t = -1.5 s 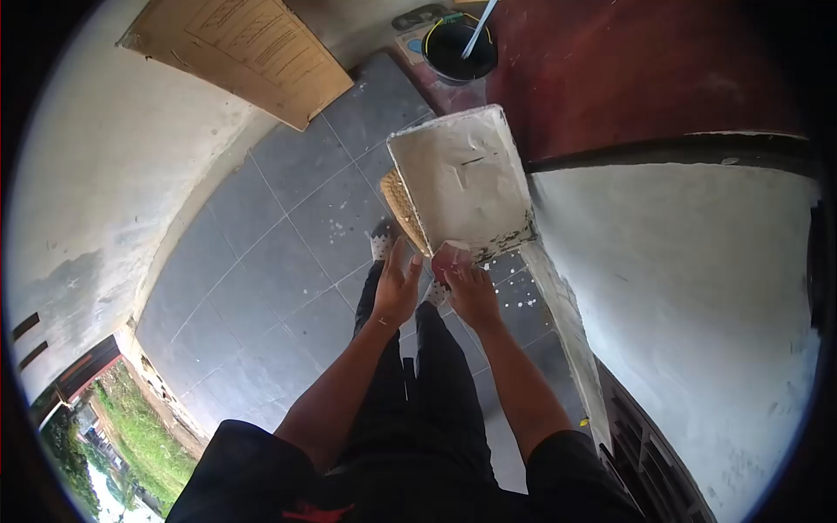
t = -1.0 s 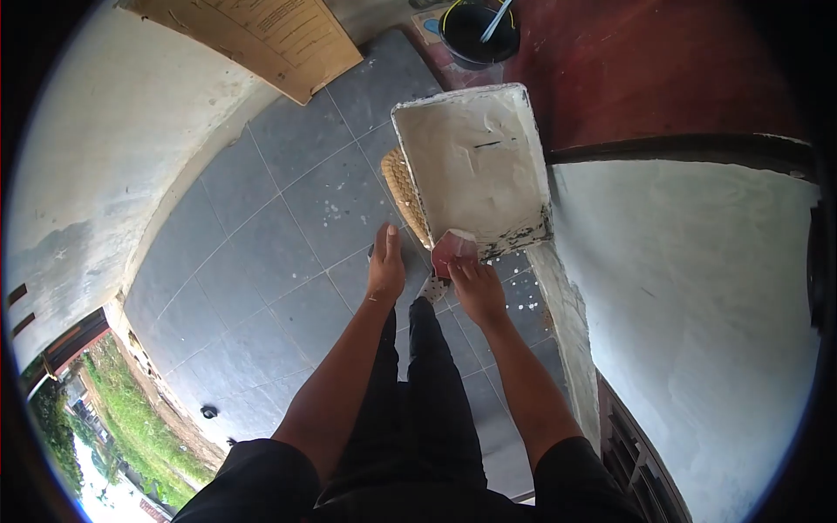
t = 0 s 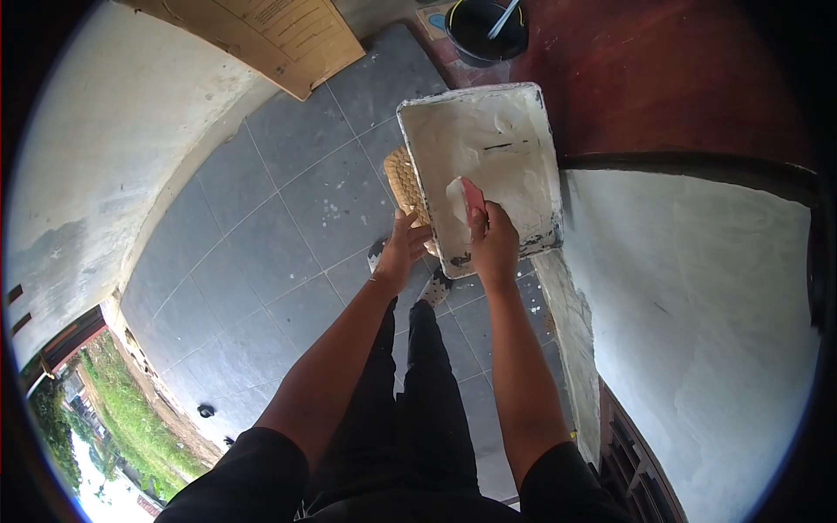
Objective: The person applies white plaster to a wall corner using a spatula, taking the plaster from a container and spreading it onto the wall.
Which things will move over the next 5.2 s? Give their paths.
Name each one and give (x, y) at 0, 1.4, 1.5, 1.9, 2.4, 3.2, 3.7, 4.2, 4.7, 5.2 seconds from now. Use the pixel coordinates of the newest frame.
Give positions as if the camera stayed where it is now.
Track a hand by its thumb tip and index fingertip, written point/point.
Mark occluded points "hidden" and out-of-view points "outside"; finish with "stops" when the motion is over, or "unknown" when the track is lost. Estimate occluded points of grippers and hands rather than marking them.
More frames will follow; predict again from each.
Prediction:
red plastic spatula: (467, 201) (474, 199) (450, 209) (435, 196) (421, 217) (450, 195) (465, 194) (455, 190) (564, 244) hidden
left hand: (396, 208)/(418, 217) (389, 209)/(416, 220) (390, 209)/(418, 220) (373, 203)/(414, 210) (366, 206)/(413, 213) (369, 201)/(414, 210) (370, 202)/(413, 210) (372, 202)/(412, 211) (367, 227)/(409, 227) unknown
right hand: (475, 210)/(480, 211) (483, 211)/(486, 208) (463, 215)/(469, 212) (444, 218)/(447, 210) (427, 249)/(430, 239) (464, 200)/(468, 199) (478, 194)/(477, 195) (469, 188)/(467, 189) (584, 262)/(569, 244) unknown

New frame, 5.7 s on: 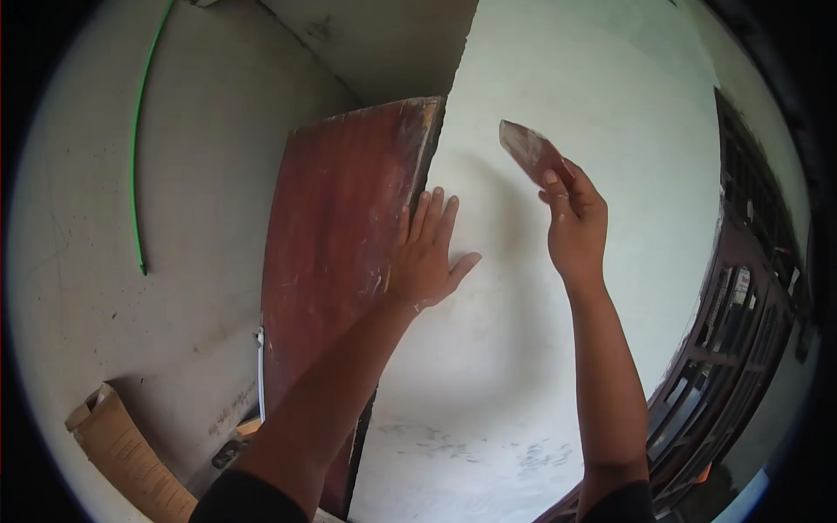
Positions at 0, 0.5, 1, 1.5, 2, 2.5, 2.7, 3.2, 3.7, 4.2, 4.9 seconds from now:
red plastic spatula: (534, 153) (480, 122) (478, 133) (470, 115) (488, 122) (474, 131) (464, 151) (455, 134) (421, 120) (533, 132) (483, 113)
right hand: (548, 173)/(545, 157) (487, 153)/(483, 123) (484, 167)/(485, 133) (473, 150)/(478, 115) (488, 155)/(493, 124) (475, 166)/(479, 133) (465, 189)/(469, 154) (463, 170)/(462, 133) (447, 157)/(458, 125) (550, 130)/(546, 133) (499, 114)/(506, 116)

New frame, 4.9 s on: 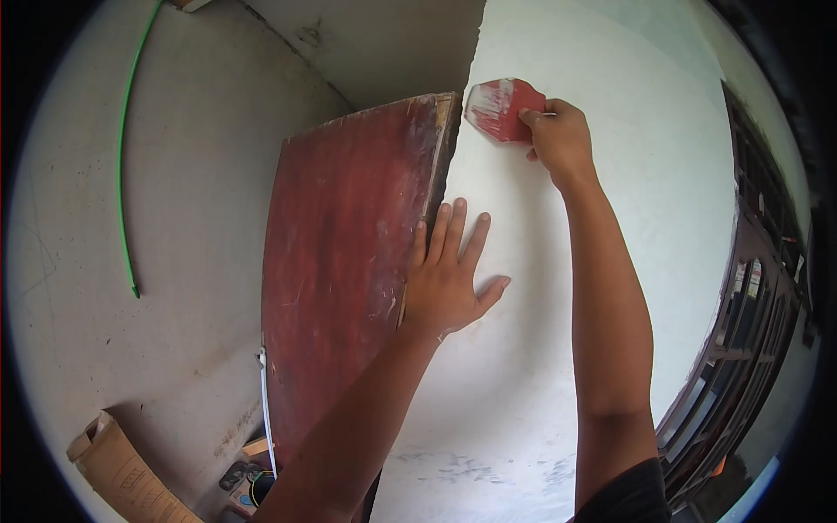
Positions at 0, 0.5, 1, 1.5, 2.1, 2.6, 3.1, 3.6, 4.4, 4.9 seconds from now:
red plastic spatula: (505, 110) (531, 123) (523, 124) (539, 125) (549, 114) (496, 118) (539, 125) (558, 122) (564, 128) (527, 104)
right hand: (524, 110)/(529, 113) (549, 127)/(550, 131) (544, 127)/(545, 131) (556, 128)/(559, 131) (566, 115)/(561, 115) (515, 119)/(519, 118) (561, 128)/(563, 129) (576, 125)/(571, 126) (585, 131)/(580, 131) (549, 103)/(548, 103)

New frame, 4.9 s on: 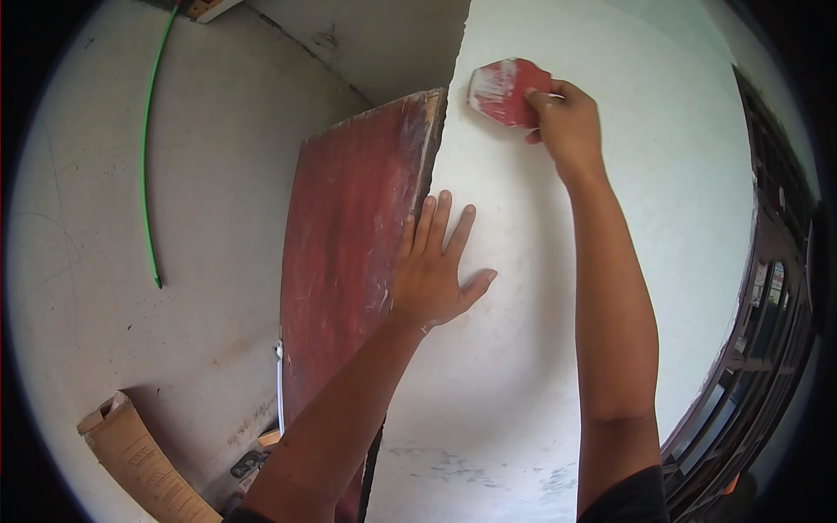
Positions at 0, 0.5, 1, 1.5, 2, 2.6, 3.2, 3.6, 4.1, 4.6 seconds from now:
red plastic spatula: (509, 93) (495, 100) (548, 102) (510, 110) (514, 352) outside outside outside outside outside
left hand: (489, 270)/(471, 208) (488, 271)/(471, 208) (487, 271)/(471, 210) (485, 269)/(471, 208) (442, 374)/(411, 314) outside outside stops
right hand: (529, 88)/(532, 90) (516, 98)/(521, 100) (567, 97)/(566, 98) (534, 107)/(534, 107) (538, 361)/(534, 347) outside outside outside outside outside

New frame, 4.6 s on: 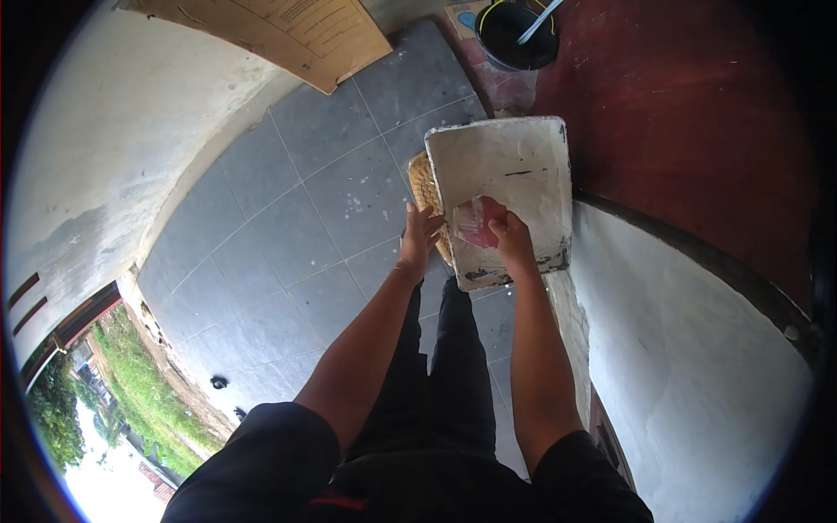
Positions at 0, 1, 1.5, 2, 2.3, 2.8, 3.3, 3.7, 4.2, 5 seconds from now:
red plastic spatula: (479, 221) (648, 373) hidden hidden hidden hidden hidden hidden hidden hidden
left hand: (406, 201)/(430, 208) (391, 218)/(417, 182) unknown
right hand: (488, 219)/(489, 220) (673, 401)/(665, 302) unknown

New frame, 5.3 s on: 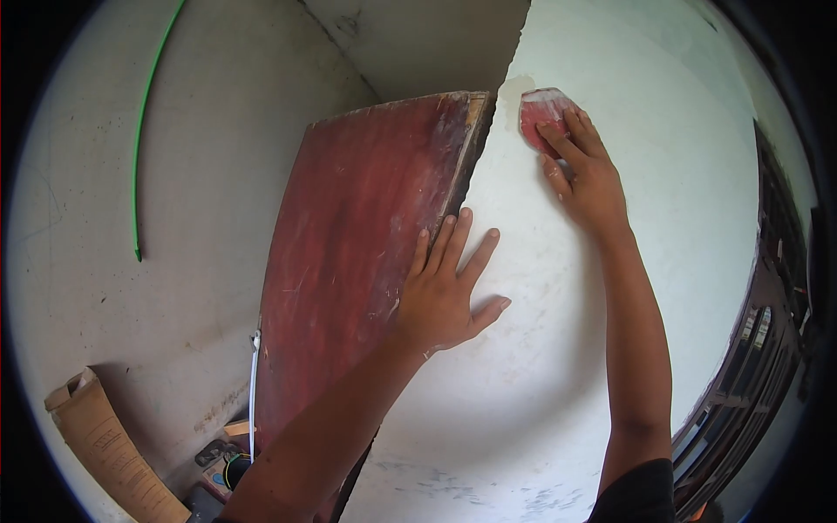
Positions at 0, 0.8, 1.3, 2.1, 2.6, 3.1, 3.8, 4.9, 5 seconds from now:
red plastic spatula: (545, 119) (534, 115) (537, 105) (538, 130) (520, 126) (536, 123) (548, 146) (559, 95) (574, 97)
right hand: (548, 159)/(543, 125) (532, 160)/(529, 126) (536, 143)/(533, 111) (539, 173)/(536, 139) (521, 169)/(517, 137) (535, 161)/(532, 131) (553, 190)/(548, 157) (581, 86)/(581, 99) (592, 91)/(601, 104)

